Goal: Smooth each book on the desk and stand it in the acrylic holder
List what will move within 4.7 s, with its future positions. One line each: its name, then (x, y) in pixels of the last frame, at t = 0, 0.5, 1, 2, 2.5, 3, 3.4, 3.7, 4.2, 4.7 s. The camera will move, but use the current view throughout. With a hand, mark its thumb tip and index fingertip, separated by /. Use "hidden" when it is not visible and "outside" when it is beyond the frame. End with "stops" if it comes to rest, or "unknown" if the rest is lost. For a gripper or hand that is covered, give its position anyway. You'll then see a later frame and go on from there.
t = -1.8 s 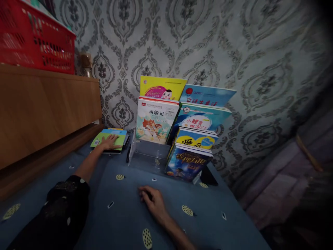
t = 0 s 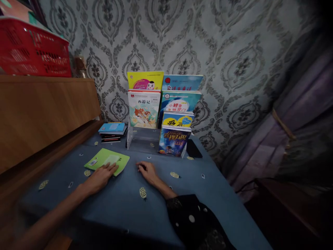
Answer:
green paperback book with illustrated front cover: (107, 162) (148, 194) (154, 189) stops
left hand: (106, 175)/(118, 167) (130, 212)/(153, 229) (132, 197)/(149, 195) (146, 171)/(149, 167) (146, 172)/(150, 167) (150, 174)/(154, 168) (158, 177)/(164, 170) (163, 177)/(168, 172) (164, 181)/(172, 178) (165, 182)/(171, 180)
right hand: (139, 166)/(135, 165) (149, 172)/(144, 171) (150, 179)/(144, 174) (150, 175)/(146, 166) (158, 175)/(153, 167) (165, 169)/(159, 165) (167, 163)/(162, 162) (169, 162)/(163, 161) (168, 162)/(162, 163) (167, 163)/(161, 164)

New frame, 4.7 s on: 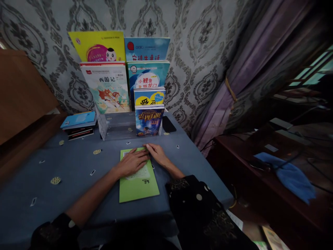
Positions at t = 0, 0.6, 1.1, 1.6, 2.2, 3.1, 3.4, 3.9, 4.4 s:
green paperback book with illustrated front cover: (138, 174) (138, 174) (138, 172) (137, 163) stops
left hand: (146, 162)/(152, 159) (147, 165)/(151, 160) (151, 202)/(159, 183) (148, 186)/(154, 171) (126, 154)/(127, 148) (146, 152)/(148, 144) (146, 154)/(150, 147) (146, 158)/(152, 152) (149, 165)/(154, 159)

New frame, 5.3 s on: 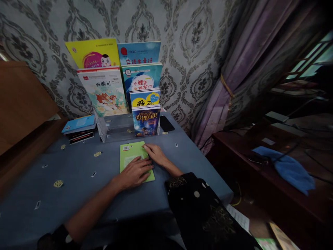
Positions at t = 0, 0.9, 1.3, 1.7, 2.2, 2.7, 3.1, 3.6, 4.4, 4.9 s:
green paperback book with illustrated front cover: (136, 163) (135, 163) (135, 163) (134, 164) (135, 164) (139, 191) (143, 163) (130, 160) (132, 166) (131, 166)
left hand: (149, 173)/(154, 168) (142, 189)/(152, 181) (131, 191)/(140, 179) (125, 177)/(131, 165) (126, 155)/(127, 147) (126, 174)/(130, 165) (117, 165)/(127, 167) (117, 157)/(121, 152) (119, 150)/(123, 148) (120, 151)/(124, 147)
right hand: (144, 146)/(142, 150) (141, 158)/(138, 153) (139, 172)/(135, 162) (136, 182)/(133, 168) (136, 196)/(132, 174) (154, 215)/(140, 204) (150, 162)/(150, 147) (138, 144)/(137, 141) (142, 148)/(138, 144) (142, 148)/(138, 145)

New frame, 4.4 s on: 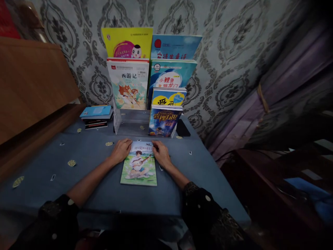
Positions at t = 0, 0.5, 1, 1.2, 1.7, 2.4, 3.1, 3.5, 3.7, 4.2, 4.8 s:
left hand: (130, 144)/(134, 143) (131, 145)/(135, 143) (134, 146)/(136, 143) (134, 146)/(136, 142) (136, 144)/(141, 141) (137, 144)/(143, 143) (140, 144)/(148, 144) (141, 143)/(148, 143) (142, 144)/(149, 143) (143, 145)/(151, 143) (144, 145)/(152, 142)

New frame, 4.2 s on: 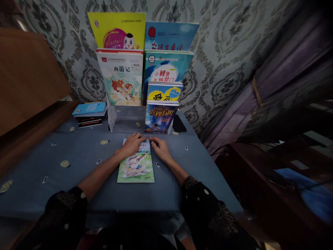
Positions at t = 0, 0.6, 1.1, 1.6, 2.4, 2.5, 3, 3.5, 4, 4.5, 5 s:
left hand: (140, 142)/(147, 139) (141, 142)/(148, 139) (141, 143)/(149, 139) (141, 145)/(150, 142) (142, 148)/(151, 146) (143, 148)/(151, 145) (144, 148)/(151, 145) (143, 150)/(151, 147) (145, 152)/(152, 149) (146, 153)/(152, 152) (145, 158)/(152, 157)
right hand: (152, 142)/(147, 139) (152, 142)/(148, 139) (152, 142)/(148, 139) (153, 142)/(149, 139) (153, 142)/(148, 140) (153, 143)/(148, 140) (153, 143)/(148, 140) (153, 143)/(148, 141) (153, 144)/(148, 142) (153, 146)/(148, 144) (154, 151)/(148, 150)

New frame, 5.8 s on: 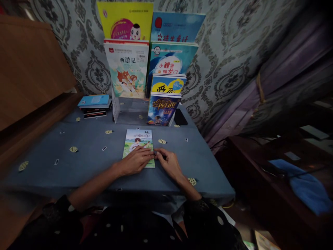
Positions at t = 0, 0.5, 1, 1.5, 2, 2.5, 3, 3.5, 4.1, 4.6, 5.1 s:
left hand: (149, 160)/(157, 158) (148, 174)/(157, 168) (134, 177)/(145, 169) (120, 176)/(130, 167) (121, 176)/(130, 167) (119, 176)/(130, 166) (120, 176)/(131, 166) (127, 172)/(131, 160) (134, 142)/(135, 134) (142, 139)/(144, 131) (152, 140)/(154, 131)
right hand: (157, 152)/(151, 150) (158, 162)/(151, 160) (157, 162)/(151, 159) (135, 167)/(129, 162) (118, 167)/(117, 155) (122, 150)/(120, 140) (130, 141)/(131, 132) (141, 140)/(144, 131) (143, 140)/(145, 132) (144, 138)/(145, 130) (149, 131)/(149, 125)

